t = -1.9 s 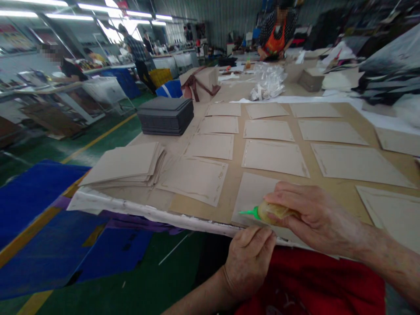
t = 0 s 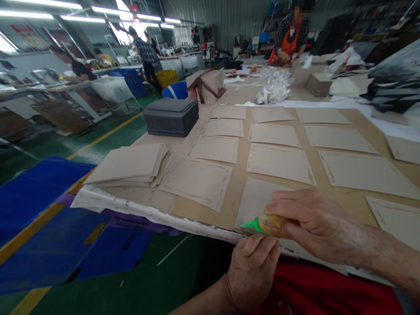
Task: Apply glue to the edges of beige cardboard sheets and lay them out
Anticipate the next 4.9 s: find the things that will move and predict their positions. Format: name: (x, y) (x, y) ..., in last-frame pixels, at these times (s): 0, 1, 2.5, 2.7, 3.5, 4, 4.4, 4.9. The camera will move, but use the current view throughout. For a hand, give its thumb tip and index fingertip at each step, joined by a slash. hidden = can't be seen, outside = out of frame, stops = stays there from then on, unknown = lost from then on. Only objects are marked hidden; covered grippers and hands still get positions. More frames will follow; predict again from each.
glue bottle with green nozzle: (273, 225) (277, 189) (283, 179) (284, 178) (300, 179) (336, 186) (354, 190) (361, 193)
left hand: (278, 259)/(280, 246) (276, 256)/(280, 246) (275, 256)/(280, 245) (273, 255)/(279, 245) (270, 251)/(279, 244) (267, 249)/(277, 243) stops
right hand: (274, 215)/(279, 230) (276, 181)/(274, 189) (279, 171)/(281, 178) (285, 171)/(287, 177) (295, 174)/(306, 180) (324, 178)/(336, 186) (341, 181)/(356, 192) (354, 186)/(365, 195)

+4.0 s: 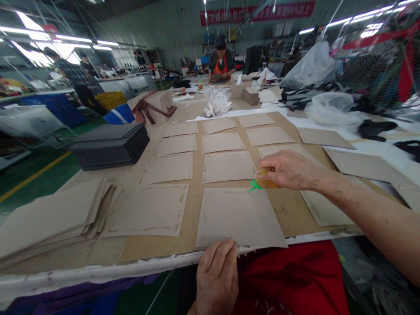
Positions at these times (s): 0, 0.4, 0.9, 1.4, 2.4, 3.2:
glue bottle with green nozzle: (266, 179) (278, 178) (284, 178) (297, 194) (317, 218) (325, 229)
right hand: (258, 174)/(266, 179) (269, 173)/(280, 179) (278, 174)/(287, 179) (287, 190)/(296, 195) (301, 208)/(310, 216) (319, 223)/(325, 234)

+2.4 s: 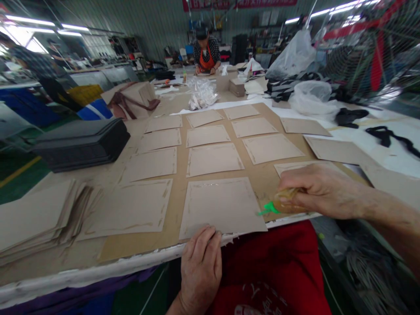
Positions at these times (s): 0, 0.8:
glue bottle with green nozzle: (291, 201) (296, 210)
right hand: (277, 193)/(285, 200) (291, 206)/(296, 215)

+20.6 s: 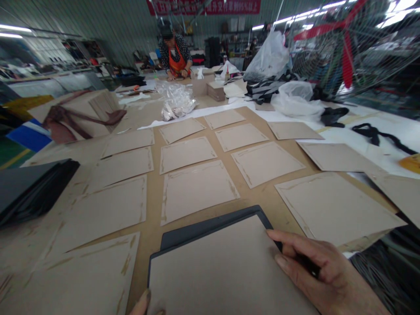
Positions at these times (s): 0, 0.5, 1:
beige cardboard sheet: (220, 276) (218, 282) (229, 295)
right hand: (275, 253)/(259, 236) (276, 251)/(261, 238) (280, 260)/(248, 243)

